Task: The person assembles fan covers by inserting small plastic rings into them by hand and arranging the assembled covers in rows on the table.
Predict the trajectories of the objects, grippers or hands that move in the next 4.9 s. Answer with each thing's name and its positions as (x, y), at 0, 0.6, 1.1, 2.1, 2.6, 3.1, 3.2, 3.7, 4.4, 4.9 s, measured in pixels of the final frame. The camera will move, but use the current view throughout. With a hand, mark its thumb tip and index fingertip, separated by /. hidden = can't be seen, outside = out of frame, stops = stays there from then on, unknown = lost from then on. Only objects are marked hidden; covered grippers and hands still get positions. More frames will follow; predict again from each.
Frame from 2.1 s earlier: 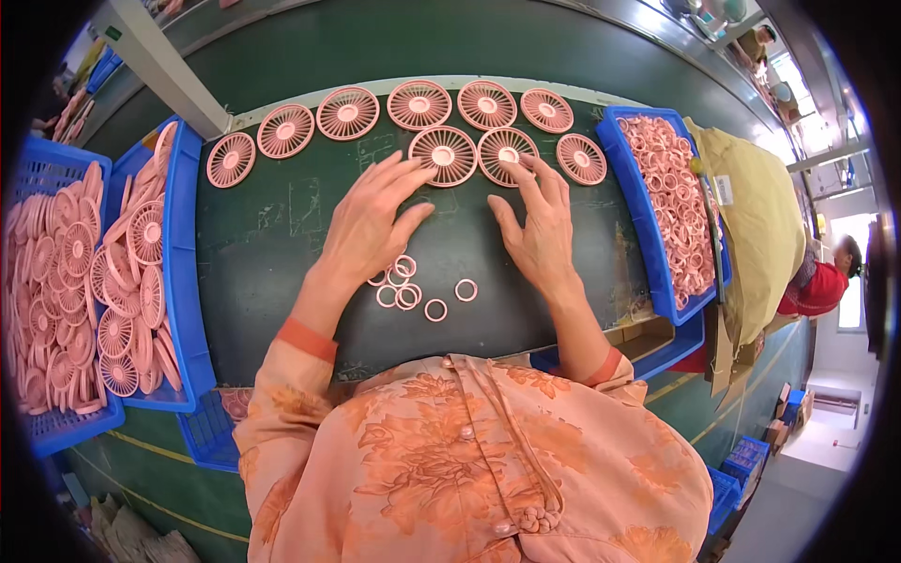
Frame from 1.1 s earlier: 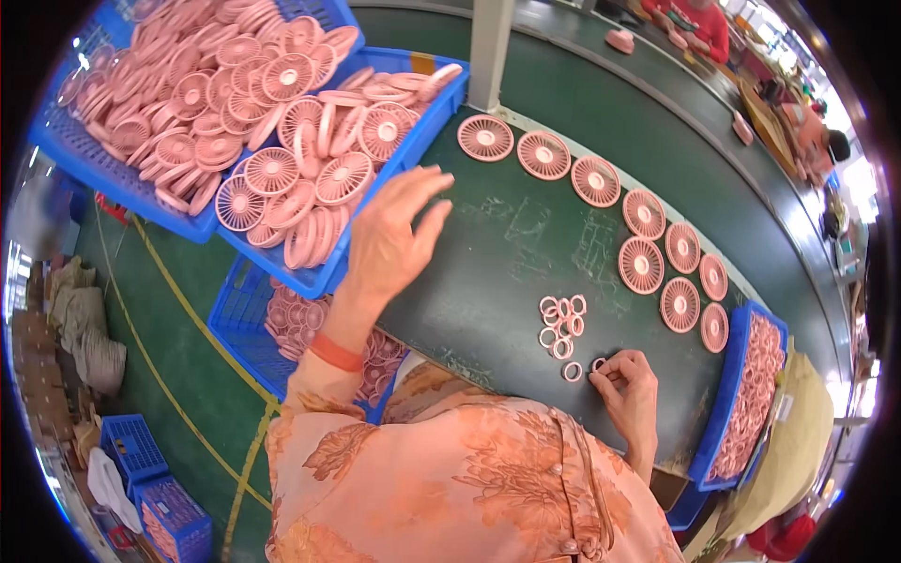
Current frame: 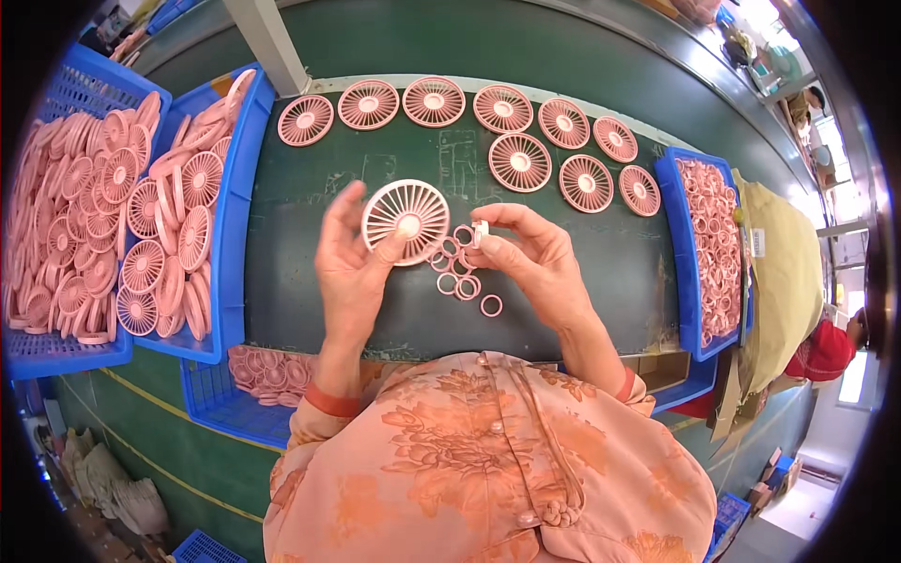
pink round fan cover: (405, 222) (432, 241) (441, 247) (435, 172) (448, 169) stops
pink round fan cover: hidden hidden hidden hidden hidden hidden (181, 169) (409, 240) (429, 253) (435, 255)
small pink plastic ring: (480, 232) (439, 243) (444, 244) hidden hidden hidden hidden hidden hidden hidden
small pink plastic ring: hidden hidden hidden (471, 275) (510, 258) (490, 250) (485, 249) (449, 248) (434, 253) (436, 255)
left hand: (393, 223)/(377, 194) (415, 251)/(424, 232) (430, 256)/(438, 237) (445, 194)/(447, 171) (315, 171)/(299, 141) (172, 180)/(164, 180) (172, 185)/(170, 173) (395, 247)/(395, 222) (418, 264)/(418, 235) (422, 264)/(427, 238)
right hand: (485, 240)/(473, 215) (442, 256)/(442, 230) (452, 253)/(452, 234) (474, 291)/(479, 277) (512, 268)/(515, 266) (497, 255)/(487, 227) (491, 257)/(480, 230) (453, 266)/(447, 234) (435, 263)/(437, 242) (442, 264)/(438, 245)

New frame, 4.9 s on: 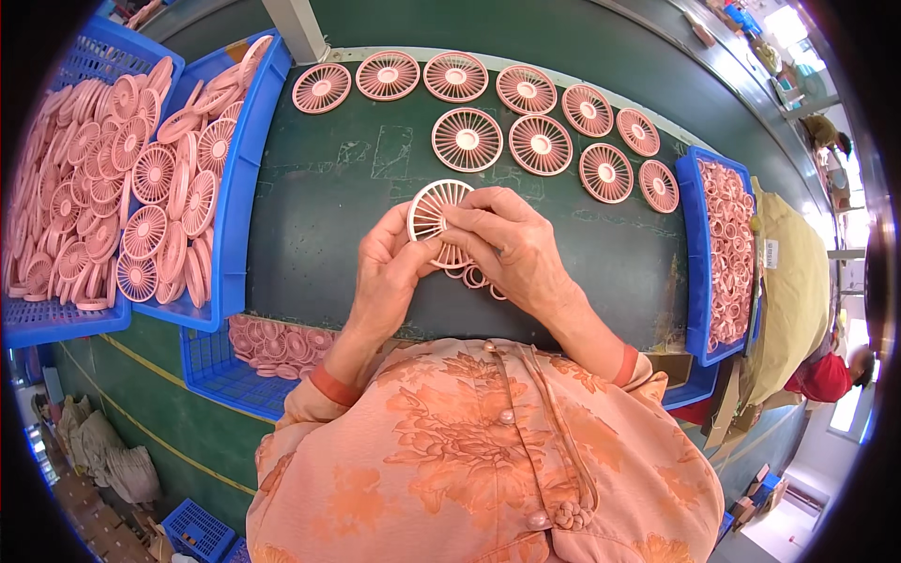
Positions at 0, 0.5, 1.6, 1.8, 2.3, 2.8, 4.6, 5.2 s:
pink round fan cover: (446, 224) (393, 193) (459, 258) (454, 251) (474, 249) (480, 263) (466, 221) (472, 252)
small pink plastic ring: (448, 224) (396, 195) hidden hidden hidden hidden (471, 223) hidden
left hand: (432, 232)/(439, 206) (392, 186)/(391, 179) (458, 264)/(459, 237) (458, 260)/(458, 234) (477, 261)/(475, 230) (485, 280)/(486, 250) (449, 219)/(458, 200) (447, 232)/(467, 226)
right hand: (453, 233)/(450, 213) (493, 215)/(497, 193) (458, 254)/(474, 246) (452, 251)/(467, 245) (471, 249)/(481, 240) (476, 276)/(487, 258) (477, 236)/(479, 204) (471, 266)/(468, 249)

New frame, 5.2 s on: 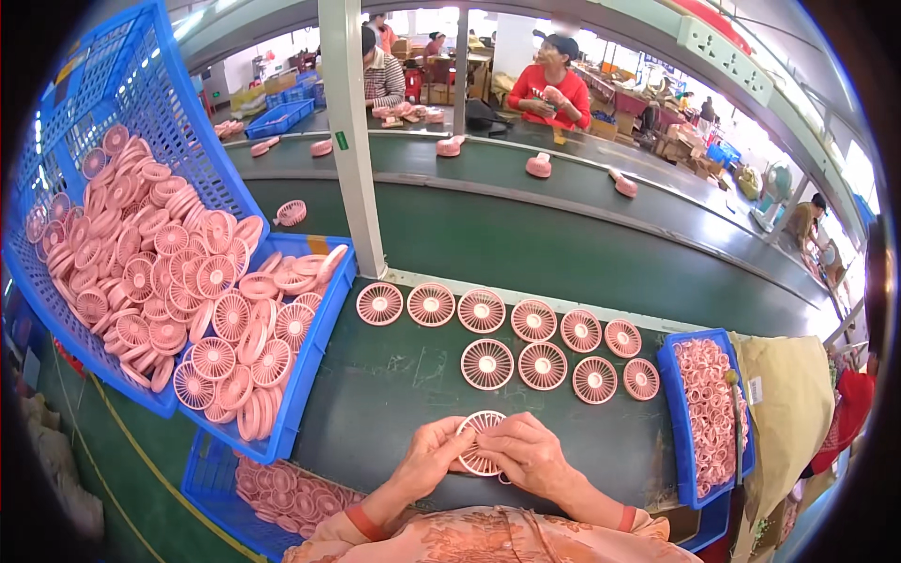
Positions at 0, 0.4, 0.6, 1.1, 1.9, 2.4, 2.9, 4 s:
pink round fan cover: (484, 443) (447, 395) (403, 380) (433, 347) stops
pink round fan cover: hidden hidden (333, 262) (333, 262) (329, 261) (468, 422) (475, 431) (477, 448)
small pink plastic ring: hidden hidden hidden (523, 416) (509, 409) (492, 420) hidden hidden
left hand: (467, 428)/(482, 425) (453, 401)/(449, 376) (412, 379)/(406, 368) (443, 376)/(448, 349) (324, 251)/(315, 253) (444, 405)/(454, 409) (455, 420)/(464, 421) (464, 423)/(472, 430)
right hand: (483, 453)/(482, 440) (506, 426)/(516, 401) (519, 421)/(516, 410) (523, 420)/(523, 418) (514, 415)/(505, 397) (493, 431)/(491, 409) (477, 440)/(479, 426) (480, 456)/(479, 443)

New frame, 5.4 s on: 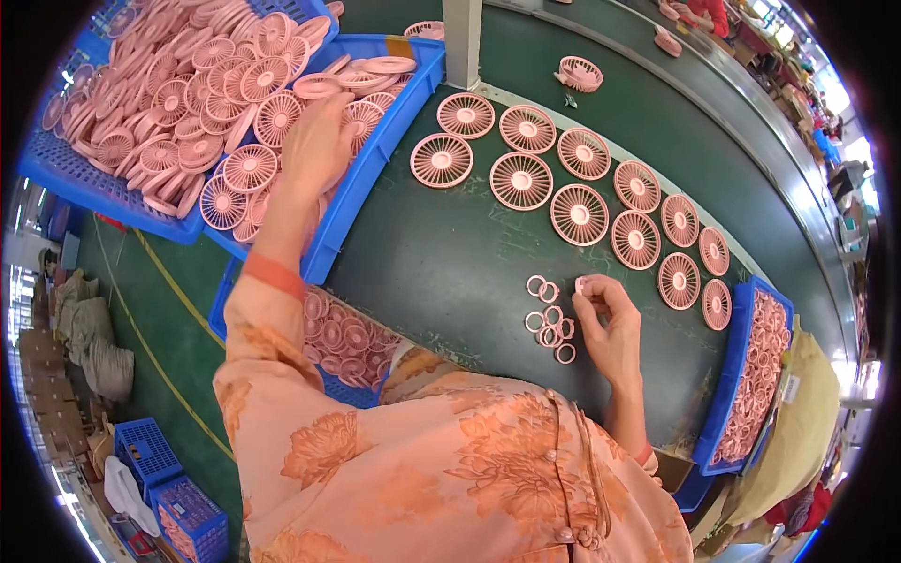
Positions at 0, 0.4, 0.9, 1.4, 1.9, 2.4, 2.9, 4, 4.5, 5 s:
pink round fan cover: hidden (354, 114) (548, 271) (565, 293) (580, 311) (695, 353) (699, 362) stops
pink round fan cover: hidden hidden hidden hidden hidden hidden hidden (536, 268) (560, 302) (571, 321)
small pink plastic ring: (565, 353) (565, 353) (565, 353) (565, 353) (565, 353) (565, 353) (573, 349) (585, 311) (573, 305) hidden
left hand: (358, 120)/(351, 94) (360, 118)/(352, 96) (528, 253)/(534, 251) (545, 275)/(558, 280) (566, 298)/(565, 290) (589, 302)/(593, 259) (436, 178)/(428, 145) (519, 252)/(530, 245) (544, 289)/(557, 288) (564, 306)/(567, 303)
right hand: (579, 298)/(581, 295) (585, 292)/(582, 286) (581, 302)/(580, 279) (565, 303)/(572, 286) (582, 314)/(598, 288) (684, 363)/(696, 358) (566, 365)/(575, 353) (580, 325)/(584, 298) (567, 315)/(576, 298) (563, 334)/(574, 318)

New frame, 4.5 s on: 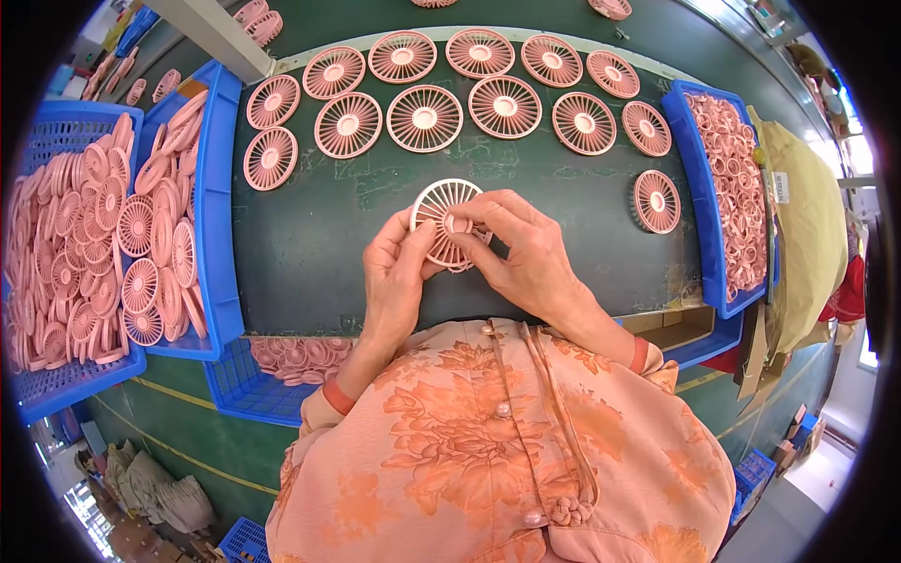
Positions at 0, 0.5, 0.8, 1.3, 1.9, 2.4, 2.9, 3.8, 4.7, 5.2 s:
pink round fan cover: (450, 222) (468, 238) (512, 234) (602, 203) stops
pink round fan cover: hidden hidden hidden hidden hidden (166, 283) (424, 218) (461, 254) (514, 257) (526, 190)
small pink plastic ring: hidden hidden hidden (468, 241) (504, 222) (472, 232) (462, 221) hidden hidden hidden
left hand: (424, 220)/(443, 209) (450, 228)/(458, 219) (506, 227)/(505, 213) (330, 206)/(309, 176) (196, 232)/(173, 214) (170, 260)/(156, 255) (393, 204)/(410, 206) (450, 239)/(459, 235) (519, 265)/(514, 245) (511, 218)/(537, 197)
right hand: (462, 233)/(458, 211) (469, 255)/(468, 234) (511, 241)/(511, 208) (556, 225)/(565, 197) (513, 218)/(509, 215) (472, 223)/(463, 212) (463, 241)/(459, 207) (471, 268)/(463, 250) (526, 250)/(523, 226) (508, 248)/(511, 238)

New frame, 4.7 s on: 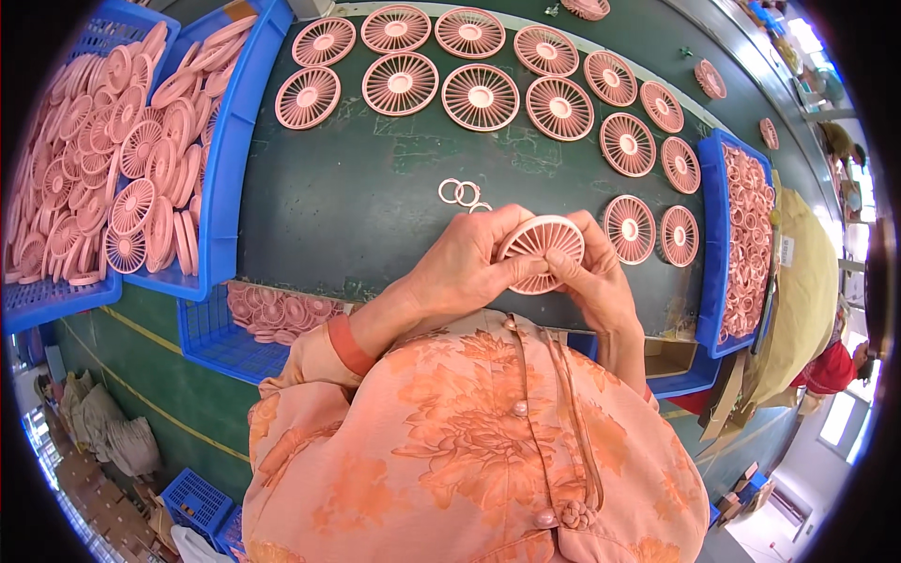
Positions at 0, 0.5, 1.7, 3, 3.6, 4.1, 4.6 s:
pink round fan cover: (541, 253) (563, 192) stops
pink round fan cover: hidden hidden (122, 168) (442, 219) (443, 254) (271, 190) (265, 190)
small pink plastic ring: hidden hidden (488, 230) (455, 212) hidden hidden hidden
left hand: (545, 262)/(541, 241) (540, 215)/(570, 201) (162, 162)/(161, 162) (426, 227)/(440, 197) (447, 239)/(449, 218) (336, 171)/(318, 158) (307, 191)/(289, 172)
right hand: (554, 249)/(553, 226) (534, 243)/(540, 235) (496, 227)/(492, 223) (457, 224)/(458, 202) (458, 259)/(448, 235) (452, 241)/(446, 203) (546, 430)/(513, 346)

